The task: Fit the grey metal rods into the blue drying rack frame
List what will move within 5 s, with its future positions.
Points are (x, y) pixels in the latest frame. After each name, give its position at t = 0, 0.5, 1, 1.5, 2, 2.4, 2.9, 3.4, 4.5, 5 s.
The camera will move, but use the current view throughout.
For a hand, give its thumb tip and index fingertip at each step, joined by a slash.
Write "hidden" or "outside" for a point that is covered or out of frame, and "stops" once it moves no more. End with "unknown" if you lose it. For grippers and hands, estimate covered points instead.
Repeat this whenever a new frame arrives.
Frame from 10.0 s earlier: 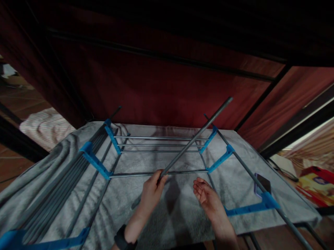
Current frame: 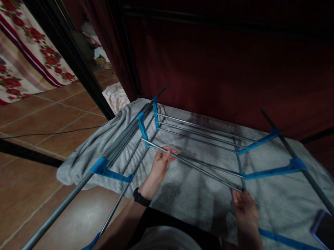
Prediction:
grey metal rod: (189, 163) (191, 160) (180, 151) (173, 146) (169, 143) (172, 137) (196, 129) (200, 153) (194, 156) (193, 151)
left hand: (172, 150)/(169, 150) (183, 150)/(180, 150) (186, 151)/(182, 150) (187, 154)/(184, 151) (189, 158)/(186, 155) (193, 164)/(190, 160) (186, 162)/(185, 157) (181, 166)/(179, 167) (165, 161)/(166, 161) (149, 154)/(149, 152)

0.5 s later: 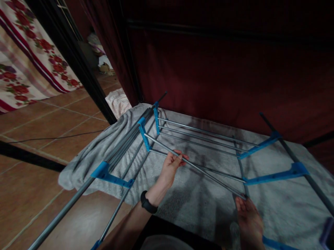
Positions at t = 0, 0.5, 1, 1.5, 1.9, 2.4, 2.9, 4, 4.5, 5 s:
grey metal rod: (191, 164) (180, 155) (173, 150) (169, 147) (173, 141) (196, 133) (201, 157) (195, 160) (194, 155) (196, 161)
left hand: (183, 154)/(180, 154) (186, 155)/(182, 154) (187, 158)/(184, 155) (189, 162)/(186, 159) (194, 168)/(190, 164) (186, 166)/(185, 161) (182, 170)/(180, 171) (166, 165)/(166, 165) (150, 158)/(149, 157) (149, 162)/(145, 159)

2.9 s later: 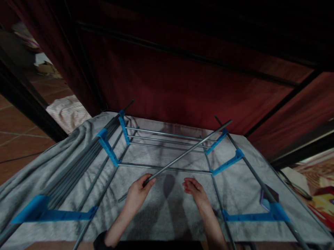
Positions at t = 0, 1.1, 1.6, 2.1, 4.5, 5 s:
grey metal rod: (173, 162) (168, 165) (167, 161) (169, 167) (166, 180) (166, 185)
left hand: (155, 179)/(154, 181) (139, 179)/(140, 179) (119, 175)/(117, 174) (117, 180)/(112, 178) (140, 165)/(139, 168) (145, 176)/(145, 180)
right hand: (187, 181)/(185, 181) (207, 146)/(210, 148) (211, 146)/(214, 149) (210, 154)/(215, 154) unknown

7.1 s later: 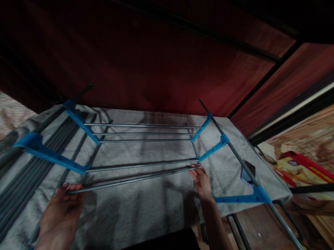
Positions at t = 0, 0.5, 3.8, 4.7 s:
grey metal rod: (142, 178) (144, 178) (140, 178) (135, 174)

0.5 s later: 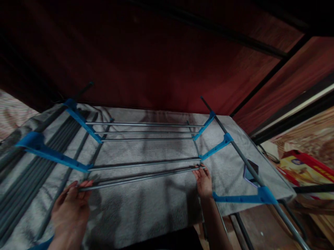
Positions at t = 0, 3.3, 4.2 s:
grey metal rod: (146, 177) (142, 177) (137, 173)
left hand: (82, 190)/(74, 188) (106, 174)/(103, 177) (108, 180)/(103, 179)

